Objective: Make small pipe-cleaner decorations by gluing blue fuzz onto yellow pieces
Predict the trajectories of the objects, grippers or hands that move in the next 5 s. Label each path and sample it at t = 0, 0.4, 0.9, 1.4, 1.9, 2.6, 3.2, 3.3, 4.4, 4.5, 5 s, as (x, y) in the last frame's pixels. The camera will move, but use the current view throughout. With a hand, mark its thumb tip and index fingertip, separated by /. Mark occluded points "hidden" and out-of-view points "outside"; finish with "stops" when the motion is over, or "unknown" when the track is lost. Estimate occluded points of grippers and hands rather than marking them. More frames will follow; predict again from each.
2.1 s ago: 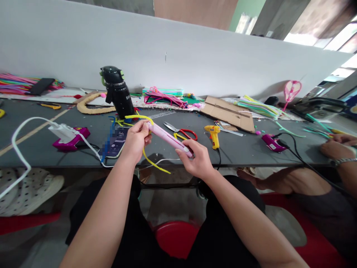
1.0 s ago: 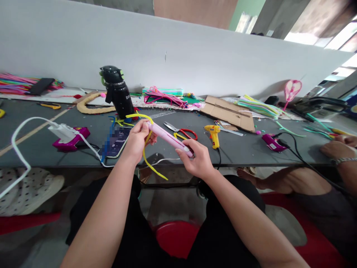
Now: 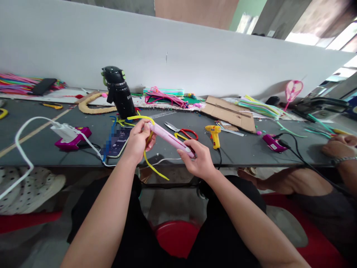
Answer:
left hand: (154, 122)/(154, 126) (152, 123)/(153, 126) (153, 122)/(155, 125) (153, 122)/(154, 125) (153, 121)/(154, 125) (153, 122)/(155, 126) (154, 123)/(156, 127) (154, 123)/(156, 127) (154, 124)/(155, 125) (156, 125)/(156, 126) (160, 127)/(163, 128)

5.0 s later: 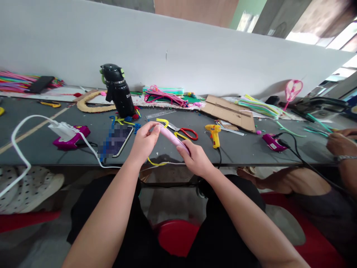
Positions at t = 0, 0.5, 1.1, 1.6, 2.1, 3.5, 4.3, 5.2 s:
pink mini hair straightener: (174, 139) (177, 137) (181, 133) (182, 132) (182, 131) (178, 137) (181, 133) (185, 130)
yellow pipe cleaner: (155, 136) (157, 137) (161, 132) (158, 132) (159, 132) (153, 148) (163, 143) (156, 146)
left hand: (161, 127)/(163, 127) (164, 127)/(164, 133) (166, 129)/(166, 134) (162, 131)/(166, 134) (162, 131)/(165, 137) (165, 132)/(163, 138) (168, 133)/(166, 140) (164, 138)/(159, 147)
right hand: (178, 148)/(179, 151) (180, 144)/(181, 151) (184, 140)/(184, 148) (187, 141)/(188, 150) (187, 141)/(186, 146) (182, 145)/(181, 148) (185, 143)/(184, 145) (188, 138)/(189, 141)

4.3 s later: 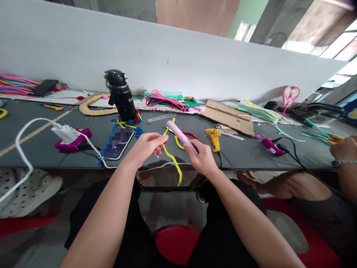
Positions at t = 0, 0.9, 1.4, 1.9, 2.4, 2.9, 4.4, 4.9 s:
pink mini hair straightener: (182, 137) (186, 134) (187, 134) (194, 127) (184, 137) (169, 139) (43, 185) (14, 154)
yellow pipe cleaner: (164, 147) (158, 149) (156, 149) (153, 146) (141, 141) (126, 160) outside outside
left hand: (169, 137)/(167, 144) (165, 142)/(160, 151) (165, 141)/(160, 149) (163, 138)/(157, 149) (150, 128)/(146, 141) (142, 158)/(133, 166) (12, 233)/outside (12, 163)/outside
right hand: (186, 146)/(185, 148) (189, 142)/(189, 145) (190, 142)/(190, 144) (197, 135)/(194, 143) (192, 137)/(180, 148) (170, 142)/(156, 147) (186, 217)/(183, 221) (192, 217)/(189, 221)

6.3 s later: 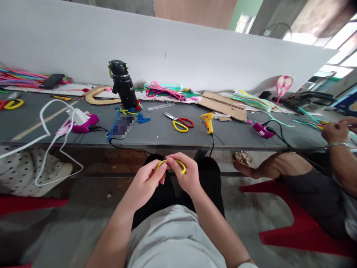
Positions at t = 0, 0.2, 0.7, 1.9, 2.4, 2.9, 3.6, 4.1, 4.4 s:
yellow pipe cleaner: (161, 163) (164, 162) (163, 173) (167, 158) (162, 103) (162, 98) (164, 100) stops
left hand: (167, 167)/(168, 172) (162, 167)/(163, 165) (163, 174)/(165, 179) (144, 178)/(151, 178) (143, 107)/(142, 114) (149, 104)/(151, 105) (148, 108)/(154, 106) (151, 110)/(159, 106) unknown
right hand: (170, 161)/(166, 160) (173, 158)/(173, 161) (187, 145)/(183, 154) (195, 127)/(190, 134) (186, 94)/(184, 98) (177, 88)/(177, 92) stops

